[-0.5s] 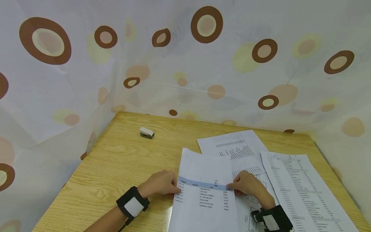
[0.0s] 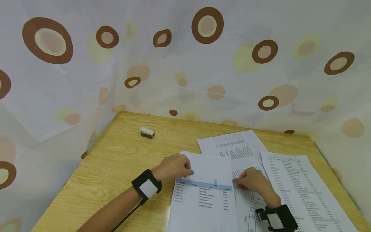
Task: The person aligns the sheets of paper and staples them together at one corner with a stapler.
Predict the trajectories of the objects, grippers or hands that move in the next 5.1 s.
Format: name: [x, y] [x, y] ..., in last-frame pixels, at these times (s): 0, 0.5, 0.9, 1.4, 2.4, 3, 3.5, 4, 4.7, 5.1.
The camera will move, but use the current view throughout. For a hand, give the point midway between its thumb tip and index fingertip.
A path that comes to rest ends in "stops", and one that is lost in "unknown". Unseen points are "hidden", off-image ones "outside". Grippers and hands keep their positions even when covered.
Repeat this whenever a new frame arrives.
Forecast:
printed sheet with a short list: [234, 153] [234, 153] [234, 153] [236, 153] [238, 142] [238, 141] [242, 142] [249, 138] [251, 134] [251, 135]
left hand: [195, 172] [212, 146] [209, 140] [210, 140] [212, 127] [223, 126] [226, 130] [219, 142] [219, 140] [220, 133]
right hand: [238, 181] [245, 174] [246, 176] [245, 174] [246, 162] [249, 127] [252, 129] [265, 125] [276, 123] [280, 124]

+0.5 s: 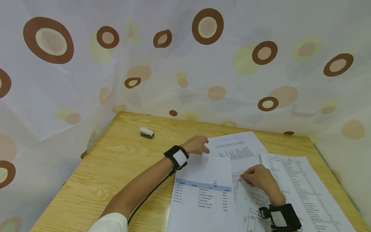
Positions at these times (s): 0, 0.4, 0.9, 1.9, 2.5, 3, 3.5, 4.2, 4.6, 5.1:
printed sheet with a short list: [235, 155] [235, 155] [235, 153] [238, 143] [238, 141] [241, 143] [248, 139] [251, 134] [250, 135] [249, 132]
left hand: [212, 146] [209, 141] [210, 140] [212, 127] [223, 126] [226, 131] [219, 142] [219, 140] [220, 134] [217, 127]
right hand: [245, 175] [245, 177] [244, 175] [245, 163] [249, 127] [252, 129] [264, 126] [275, 124] [280, 125] [277, 127]

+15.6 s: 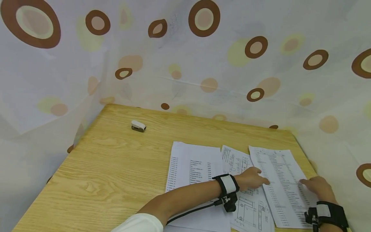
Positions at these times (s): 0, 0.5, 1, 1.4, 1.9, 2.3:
printed sheet with a long list: [282, 184] [285, 184] [278, 174] [266, 165] [258, 159] [252, 160]
left hand: [267, 175] [269, 177] [257, 161] [242, 149] [234, 144] [228, 146]

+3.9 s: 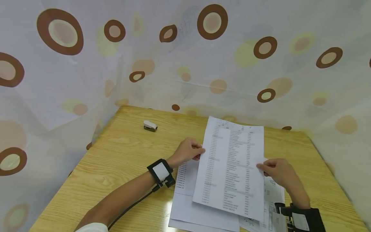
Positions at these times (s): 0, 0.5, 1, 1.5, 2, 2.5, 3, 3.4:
printed sheet with a long list: [231, 166] [222, 168] [216, 172] [210, 175] [207, 178] stops
left hand: [208, 150] [200, 151] [194, 155] [190, 158] [188, 160] [183, 156] [197, 155] [214, 154]
right hand: [260, 165] [251, 167] [244, 170] [237, 172] [233, 173] [237, 175] [246, 175] [255, 176]

